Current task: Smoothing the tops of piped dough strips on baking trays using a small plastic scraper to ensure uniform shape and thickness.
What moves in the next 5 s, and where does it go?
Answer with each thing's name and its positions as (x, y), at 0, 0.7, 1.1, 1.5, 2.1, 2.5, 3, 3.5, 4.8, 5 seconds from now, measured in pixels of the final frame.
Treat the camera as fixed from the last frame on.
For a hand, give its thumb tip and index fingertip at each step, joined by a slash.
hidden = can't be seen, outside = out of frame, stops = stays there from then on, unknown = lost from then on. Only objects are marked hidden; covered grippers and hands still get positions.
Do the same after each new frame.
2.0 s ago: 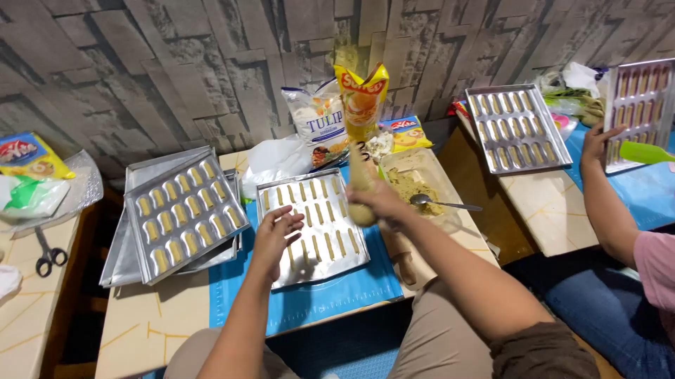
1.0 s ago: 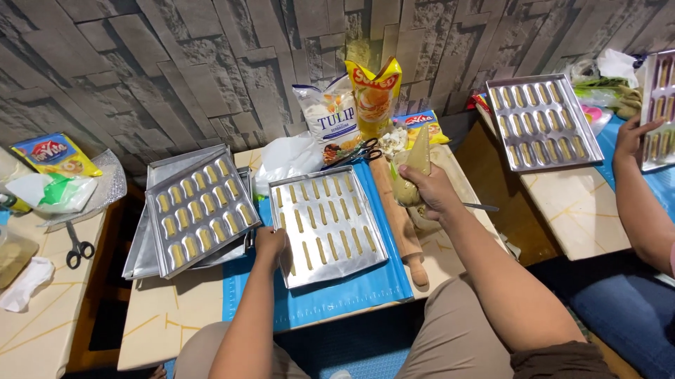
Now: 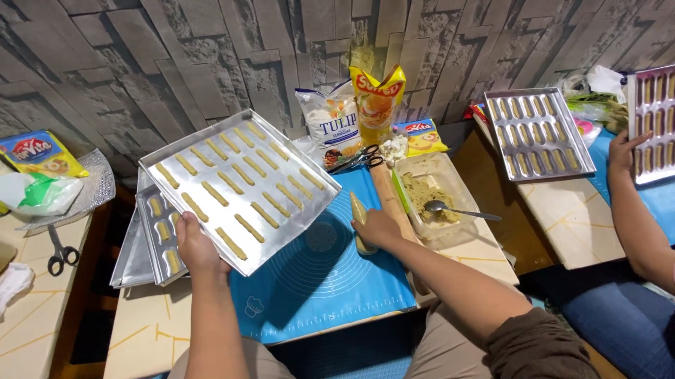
flat metal baking tray with dough strips: (241, 189) (266, 184) (275, 189) (273, 184) (286, 186) (294, 190) (292, 195) (291, 194) (311, 195) (315, 197)
green plastic scraper: (401, 191) (395, 183) hidden hidden hidden (392, 163) (402, 143) (392, 154) (406, 161) (394, 166)
left hand: (185, 211)/(192, 205) (199, 203)/(224, 192) (215, 193)/(222, 185) (209, 201)/(230, 189) (226, 194)/(232, 188) (230, 203)/(232, 199) (231, 204)/(239, 197) (231, 208)/(244, 200) (247, 206)/(259, 197) (251, 209)/(261, 201)
right hand: (349, 222)/(367, 222) (392, 196)/(405, 175) (396, 185)/(398, 164) (390, 182)/(394, 165) (393, 182)/(393, 175) (403, 155)/(405, 144) (412, 165)/(414, 140) (400, 160)/(405, 145) (418, 145)/(404, 150) (395, 173)/(397, 151)

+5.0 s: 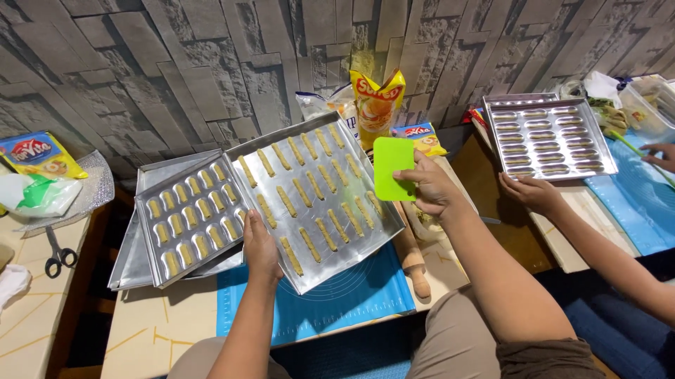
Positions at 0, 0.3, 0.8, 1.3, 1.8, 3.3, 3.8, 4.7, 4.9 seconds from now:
flat metal baking tray with dough strips: (314, 199) (320, 199) (333, 210) (330, 205) (329, 210) (327, 209) (341, 215) stops
green plastic scraper: (393, 168) (378, 177) (356, 203) (357, 207) (367, 196) (369, 198) (364, 182) (356, 185) (349, 193)
left hand: (251, 211)/(260, 203) (257, 205)/(268, 196) (267, 212)/(277, 203) (261, 213)/(267, 207) (263, 213)/(271, 206) (260, 212)/(264, 207) (280, 214)/(286, 204) stops
right hand: (394, 175)/(396, 154) (382, 185)/(376, 174) (367, 199)/(367, 199) (373, 203)/(371, 202) (380, 197)/(376, 192) (382, 195)/(379, 198) (377, 181)/(367, 179) (372, 184)/(364, 182) (367, 191)/(359, 190)

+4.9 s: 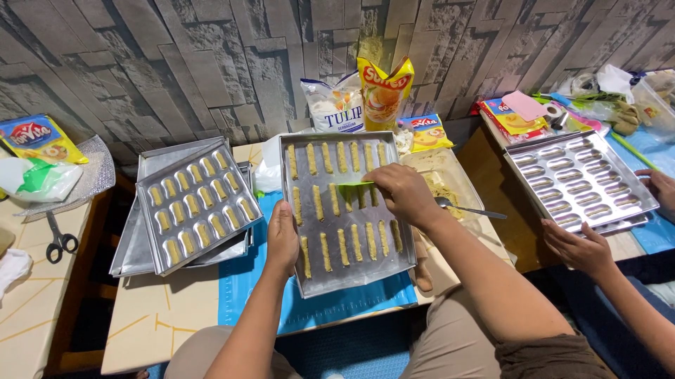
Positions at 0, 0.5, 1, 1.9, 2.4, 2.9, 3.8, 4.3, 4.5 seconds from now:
flat metal baking tray with dough strips: (347, 211) (355, 215) (357, 217) (339, 208) (342, 209) (345, 208) (360, 218) (366, 222) (372, 227)
green plastic scraper: (353, 184) (345, 190) (339, 192) (331, 213) (335, 210) (324, 224) (336, 190) (329, 203) (337, 194)
left hand: (283, 205)/(284, 196) (293, 207)/(296, 199) (300, 206)/(311, 196) (286, 201)/(284, 196) (290, 199)/(288, 194) (287, 204)/(285, 200) (303, 209)/(312, 199) (305, 217)/(324, 208) (313, 217)/(333, 212)
right hand: (372, 182)/(364, 181) (365, 188)/(354, 186) (357, 190)/(348, 189) (343, 209)/(341, 210) (348, 206)/(346, 206) (341, 220)/(337, 222) (356, 188)/(350, 189) (349, 199)/(340, 199) (356, 189)/(348, 189)

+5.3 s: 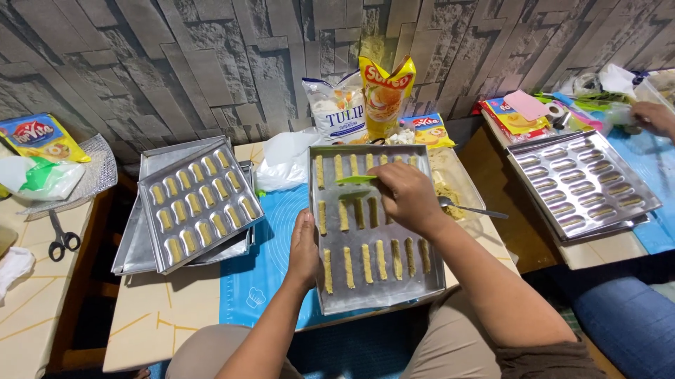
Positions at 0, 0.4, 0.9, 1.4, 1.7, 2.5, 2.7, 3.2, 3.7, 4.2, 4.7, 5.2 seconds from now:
flat metal baking tray with dough strips: (376, 225) (368, 220) (362, 216) (359, 217) (329, 199) (316, 195) (314, 197) (319, 197) (326, 199) (332, 202) (331, 202) (298, 188)
green plastic scraper: (356, 180) (369, 182) (384, 168) (383, 171) (373, 180) (345, 201) (341, 210) (333, 219) (325, 226) (314, 231) (309, 237) (321, 253)
left hand: (306, 215)/(326, 209) (298, 211)/(318, 202) (293, 211)/(307, 199) (290, 214)/(296, 204) (265, 202)/(272, 194) (254, 194)/(253, 187) (252, 197)/(251, 193) (259, 196)/(258, 191) (263, 205)/(261, 201) (274, 195)/(269, 193) (271, 201)/(269, 196) (237, 199)/(241, 187)
right hand: (373, 180)/(367, 178) (383, 178)/(381, 175) (401, 169)/(394, 164) (399, 169)/(392, 165) (385, 182)/(378, 179) (361, 196)/(356, 197) (357, 203)/(353, 205) (349, 211)/(346, 214) (344, 217)/(338, 220) (335, 225)/(327, 226) (332, 231)/(321, 231) (335, 241)/(331, 244)

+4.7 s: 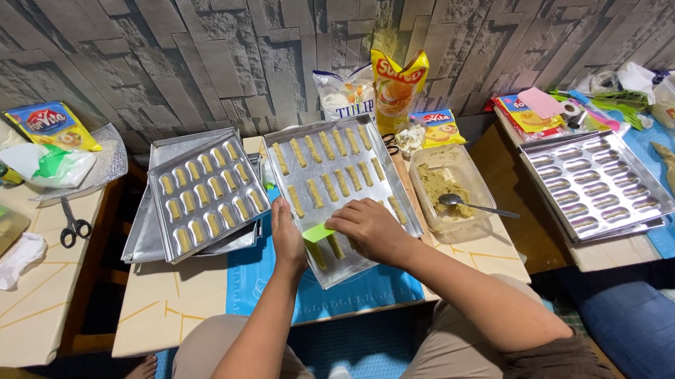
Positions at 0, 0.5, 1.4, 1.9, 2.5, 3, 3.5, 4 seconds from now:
flat metal baking tray with dough strips: (342, 197) (309, 182) (313, 185) (299, 177) (302, 178) (305, 184) (309, 182) (312, 186)
green plastic scraper: (319, 232) (331, 248) (320, 252) (344, 228) (371, 216) (367, 215) (367, 220) (376, 186)
left hand: (282, 194)/(280, 189) (248, 191)/(251, 179) (255, 192)/(256, 183) (238, 194)/(248, 181) (237, 194)/(254, 182) (240, 196)/(257, 186) (245, 193)/(253, 181) (247, 193)/(254, 181)
right hand: (342, 225)/(331, 226) (345, 236)/(340, 239) (336, 240)/(328, 243) (360, 218)/(358, 225) (387, 207)/(382, 211) (380, 204)/(377, 209) (377, 210)/(375, 213) (388, 187)/(380, 184)

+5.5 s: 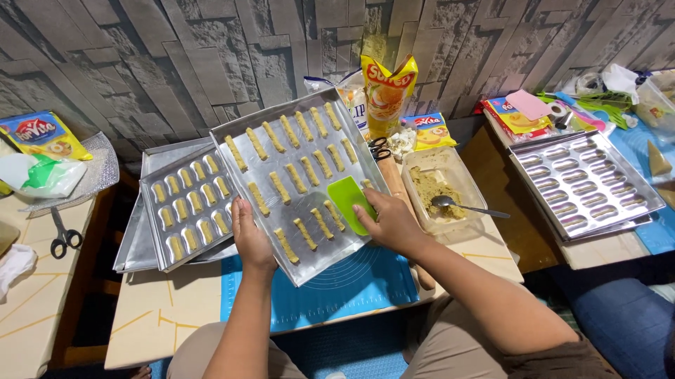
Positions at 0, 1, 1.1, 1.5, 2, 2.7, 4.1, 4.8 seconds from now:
green plastic scraper: (351, 204) (363, 194) (361, 194) (356, 198) (362, 192) (368, 185) (387, 174) (376, 181)
right hand: (355, 207)/(356, 196) (365, 196)/(364, 184) (364, 198)/(365, 186) (356, 206)/(358, 192) (363, 198)/(363, 186) (370, 192)/(370, 180) (387, 177)/(384, 168) (377, 185)/(377, 176)

